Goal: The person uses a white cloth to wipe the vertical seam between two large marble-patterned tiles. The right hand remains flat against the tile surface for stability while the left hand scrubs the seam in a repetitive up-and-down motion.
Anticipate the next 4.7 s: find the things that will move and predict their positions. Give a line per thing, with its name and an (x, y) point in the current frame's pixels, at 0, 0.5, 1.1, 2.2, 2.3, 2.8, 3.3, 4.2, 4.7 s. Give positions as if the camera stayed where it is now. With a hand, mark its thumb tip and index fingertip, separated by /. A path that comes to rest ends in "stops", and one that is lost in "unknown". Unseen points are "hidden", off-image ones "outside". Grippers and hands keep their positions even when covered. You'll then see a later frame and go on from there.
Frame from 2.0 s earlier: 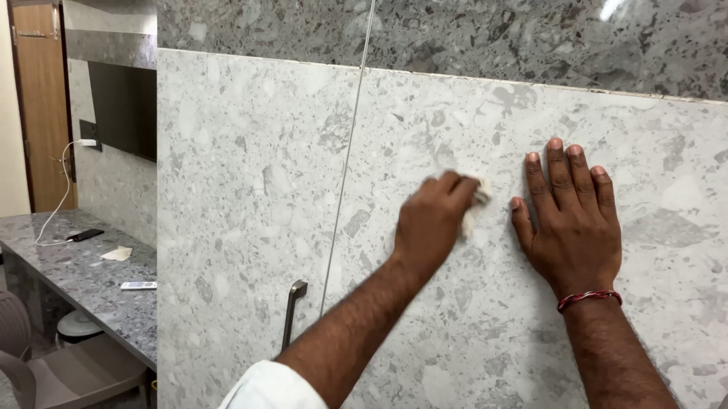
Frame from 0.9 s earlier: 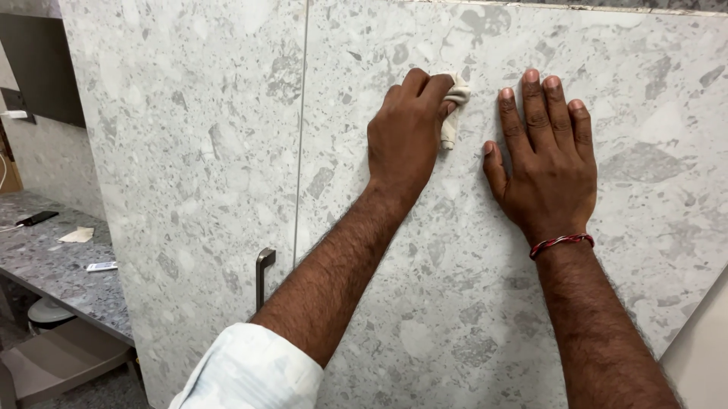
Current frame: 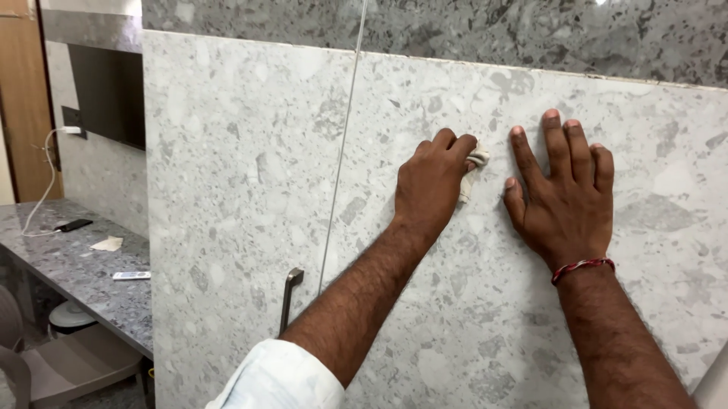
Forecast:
small white cloth: (474, 165) (472, 177) (469, 203) (463, 186) (462, 156) (465, 208) (463, 158) (467, 179) (467, 166)
left hand: (472, 165)/(470, 146) (468, 180)/(469, 158) (465, 207)/(465, 186) (461, 185)/(463, 167) (461, 156)/(459, 137) (466, 210)/(461, 189) (463, 159)/(457, 138) (466, 180)/(462, 163) (467, 166)/(464, 149)

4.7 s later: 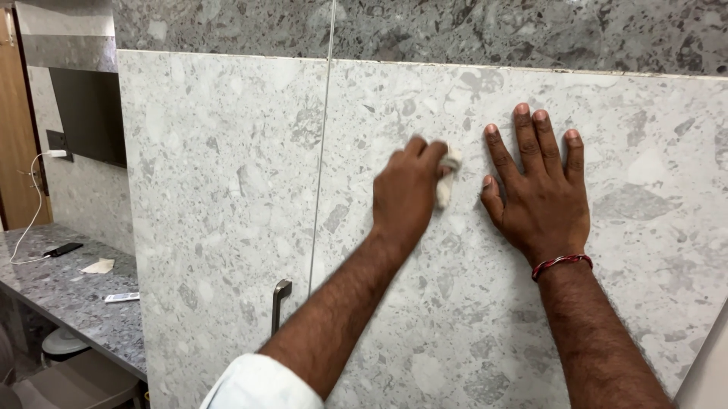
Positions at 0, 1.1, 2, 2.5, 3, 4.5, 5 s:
small white cloth: (448, 170) (441, 172) (439, 158) (439, 164) (447, 202) (437, 159) (439, 176)
left hand: (449, 171)/(445, 154) (442, 175)/(437, 156) (438, 161)/(432, 143) (437, 171)/(436, 146) (447, 205)/(445, 189) (436, 163)/(428, 146) (438, 175)/(438, 156)

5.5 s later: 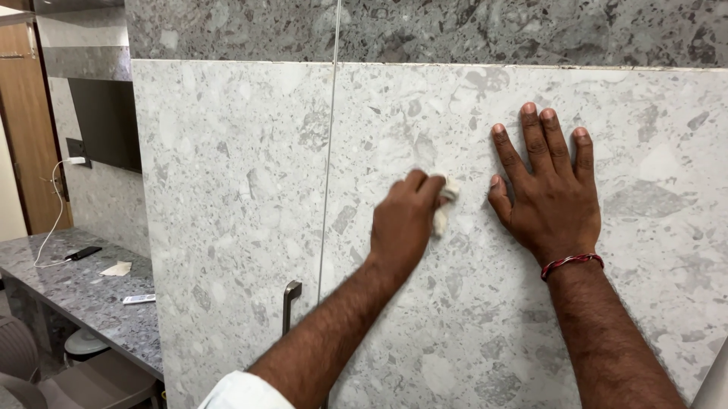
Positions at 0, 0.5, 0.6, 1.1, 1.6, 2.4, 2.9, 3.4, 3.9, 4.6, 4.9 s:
small white cloth: (446, 199) (433, 154) (433, 162) (448, 205) (441, 189) (440, 196) (436, 161) (445, 230) (433, 172) (435, 158) (444, 207)
left hand: (445, 201)/(443, 185) (433, 152)/(426, 136) (431, 161)/(425, 146) (440, 208)/(447, 188) (444, 189)/(440, 173) (440, 198)/(438, 181) (436, 163)/(428, 146) (438, 230)/(439, 214) (435, 172)/(426, 156) (435, 160)/(427, 144) (443, 209)/(437, 191)

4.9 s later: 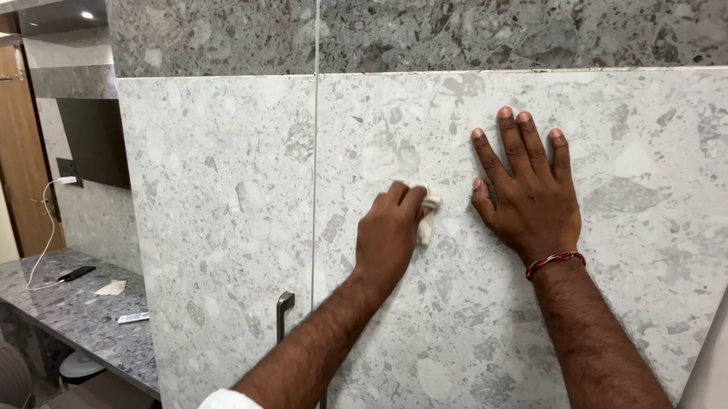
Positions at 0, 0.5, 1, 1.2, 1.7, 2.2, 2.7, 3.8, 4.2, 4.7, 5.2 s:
small white cloth: (429, 209) (416, 162) (424, 205) (416, 160) (428, 226) (420, 183) (412, 167) (421, 214) (412, 165) (426, 232) (415, 190)
left hand: (428, 212)/(421, 194) (417, 162)/(408, 147) (423, 204)/(422, 189) (417, 158)/(406, 147) (429, 226)/(422, 208) (421, 186)/(412, 169) (412, 164)/(403, 150) (418, 216)/(414, 198) (412, 164)/(402, 150) (425, 233)/(420, 217) (418, 190)/(408, 173)

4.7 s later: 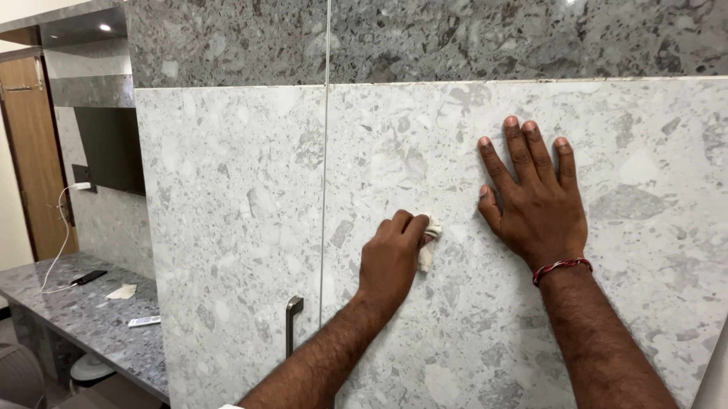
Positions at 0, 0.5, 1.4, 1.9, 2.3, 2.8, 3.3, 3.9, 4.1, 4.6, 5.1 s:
small white cloth: (430, 237) (418, 196) (426, 234) (415, 184) (424, 214) (423, 215) (409, 169) (407, 196) (406, 169) (429, 243) (416, 220)
left hand: (428, 238)/(423, 223) (421, 196)/(411, 180) (426, 233)/(421, 216) (417, 183)/(408, 169) (424, 214)/(421, 200) (421, 217)/(418, 201) (410, 167)/(401, 155) (413, 194)/(404, 182) (406, 163)/(397, 152) (429, 241)/(427, 225) (414, 221)/(411, 207)

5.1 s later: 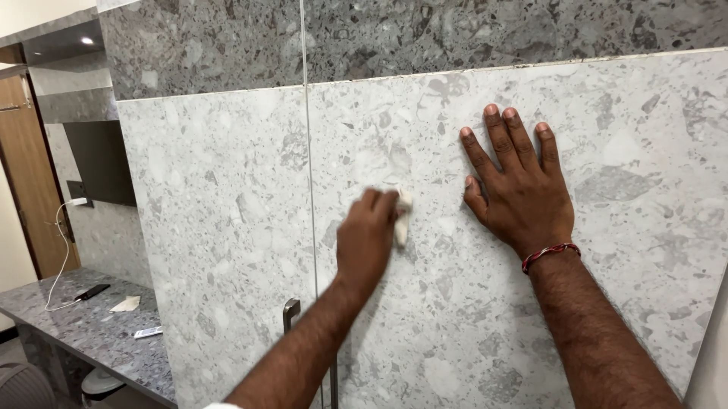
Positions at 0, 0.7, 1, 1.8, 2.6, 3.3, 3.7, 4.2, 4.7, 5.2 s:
small white cloth: (403, 212) (392, 205) (402, 218) (404, 225) (406, 209) (411, 244) (401, 182) (412, 227) (414, 222) (403, 170)
left hand: (401, 213)/(397, 200) (384, 205)/(384, 193) (399, 219)/(397, 204) (404, 222)/(398, 209) (406, 207)/(399, 192) (408, 244)/(405, 226) (399, 178)/(391, 164) (411, 223)/(406, 208) (412, 220)/(409, 204) (401, 163)/(395, 154)

